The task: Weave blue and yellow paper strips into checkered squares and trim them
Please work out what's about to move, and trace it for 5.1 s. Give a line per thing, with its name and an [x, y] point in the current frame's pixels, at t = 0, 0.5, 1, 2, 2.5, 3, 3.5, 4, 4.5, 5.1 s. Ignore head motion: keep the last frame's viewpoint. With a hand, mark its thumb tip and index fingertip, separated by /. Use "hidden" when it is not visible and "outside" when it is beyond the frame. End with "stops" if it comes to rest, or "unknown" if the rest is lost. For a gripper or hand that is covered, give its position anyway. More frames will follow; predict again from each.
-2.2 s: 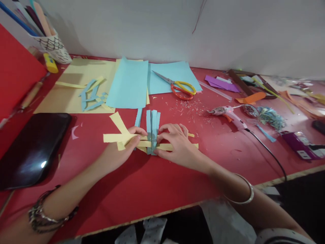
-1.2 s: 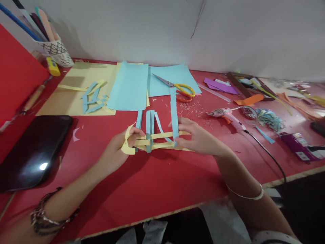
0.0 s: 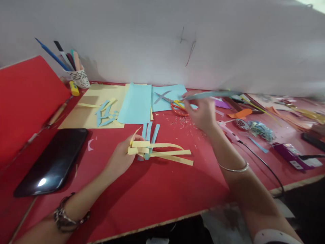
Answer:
woven blue and yellow paper strips: [148, 148] [149, 149] [154, 152] [153, 151] [155, 151] [155, 152] stops
long blue paper strip: [210, 95] [172, 126] [176, 125] stops
left hand: [141, 146]/[142, 144] [143, 142]/[144, 146] [149, 147]/[149, 150] [154, 155]/[151, 147] [151, 161]/[156, 153] [152, 163]/[152, 161] [152, 163]/[153, 157] [153, 161]/[154, 161] [153, 164]/[153, 159] [152, 164]/[155, 159]
right hand: [185, 103]/[181, 103] [183, 142]/[179, 145] [181, 158]/[179, 153] [175, 147]/[173, 149] [200, 138]/[196, 136] [176, 159]/[172, 155] [173, 160]/[173, 164] [175, 158]/[173, 163] [179, 166]/[178, 174] [168, 159]/[163, 160]

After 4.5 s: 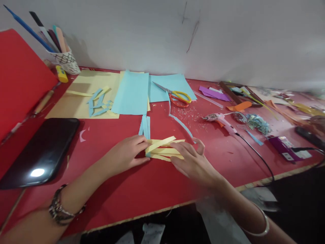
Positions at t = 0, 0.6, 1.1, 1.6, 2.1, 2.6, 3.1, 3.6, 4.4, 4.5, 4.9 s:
left hand: [150, 156]/[150, 151] [148, 156]/[152, 150] [149, 154]/[145, 155] [150, 153]/[145, 155] [152, 156]/[147, 156] [151, 156]/[147, 158] [150, 158]/[147, 156] [147, 156]/[151, 155] [148, 158]/[148, 158] stops
right hand: [176, 158]/[175, 165] [166, 150]/[160, 151] [173, 154]/[179, 166] [189, 152]/[192, 161] [175, 158]/[172, 152] [179, 162]/[172, 150] [166, 156]/[162, 156] [160, 151]/[163, 157] [165, 150]/[163, 154] [163, 153]/[162, 154] [165, 166]/[158, 155]

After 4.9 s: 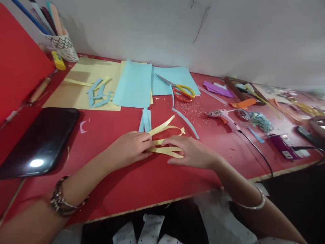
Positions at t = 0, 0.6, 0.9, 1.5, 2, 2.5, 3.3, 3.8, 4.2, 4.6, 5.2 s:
left hand: [150, 150]/[150, 150] [151, 148]/[147, 149] [151, 147]/[148, 149] [150, 145]/[151, 144] [151, 145]/[150, 145] [148, 143]/[143, 149] [148, 146]/[147, 149] [149, 145]/[146, 147] stops
right hand: [168, 160]/[161, 149] [170, 151]/[178, 153] [169, 153]/[177, 152] [175, 145]/[181, 151] [176, 146]/[177, 148] [182, 147]/[182, 149] [171, 139]/[174, 147] [172, 143]/[171, 142] [167, 140]/[170, 147] [168, 140]/[169, 146] [169, 134]/[170, 139]

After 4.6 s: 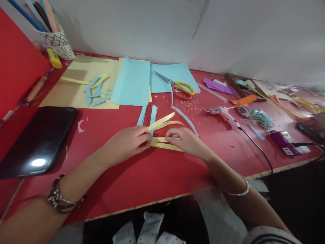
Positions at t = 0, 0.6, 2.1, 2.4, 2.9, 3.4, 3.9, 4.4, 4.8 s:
right hand: [167, 138]/[169, 144] [169, 132]/[170, 137] [166, 130]/[169, 135] [168, 131]/[172, 138] [169, 134]/[175, 140] [170, 136]/[178, 140] [172, 134]/[179, 138] [181, 130]/[184, 133] [182, 136]/[181, 136]

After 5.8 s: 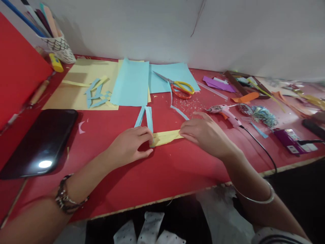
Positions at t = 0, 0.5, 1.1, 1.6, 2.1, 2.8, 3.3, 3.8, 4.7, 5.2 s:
woven blue and yellow paper strips: [154, 138] [154, 138] [156, 137] [155, 137] [155, 136] [153, 135] [154, 133] stops
left hand: [151, 148]/[149, 147] [159, 143]/[149, 145] [153, 136]/[150, 144] [151, 136]/[149, 144] [151, 136]/[149, 144] [160, 138]/[150, 145] [150, 135]/[148, 145] [152, 132]/[147, 145] [151, 134]/[151, 142] [152, 134]/[151, 140]
right hand: [182, 131]/[183, 140] [183, 137]/[181, 140] [187, 133]/[181, 126] [186, 137]/[179, 133] [183, 135]/[178, 137] [162, 131]/[157, 136] [175, 130]/[167, 123] [180, 132]/[181, 135] [157, 130]/[147, 136] [156, 137]/[151, 138]

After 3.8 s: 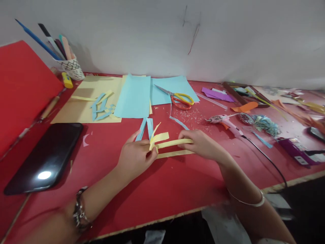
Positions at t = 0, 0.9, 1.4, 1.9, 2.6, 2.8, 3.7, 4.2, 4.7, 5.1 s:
long blue paper strip: [175, 119] [175, 119] [175, 119] [175, 119] [177, 120] [189, 105] [181, 110] [158, 144] [163, 139] [167, 148]
right hand: [181, 143]/[182, 146] [158, 143]/[147, 149] [156, 149]/[152, 150] [154, 146]/[148, 140] [180, 121]/[177, 124] [190, 108]/[186, 107] [178, 113]/[181, 119] [162, 164]/[158, 158] [163, 157]/[161, 159] [164, 164]/[160, 166]

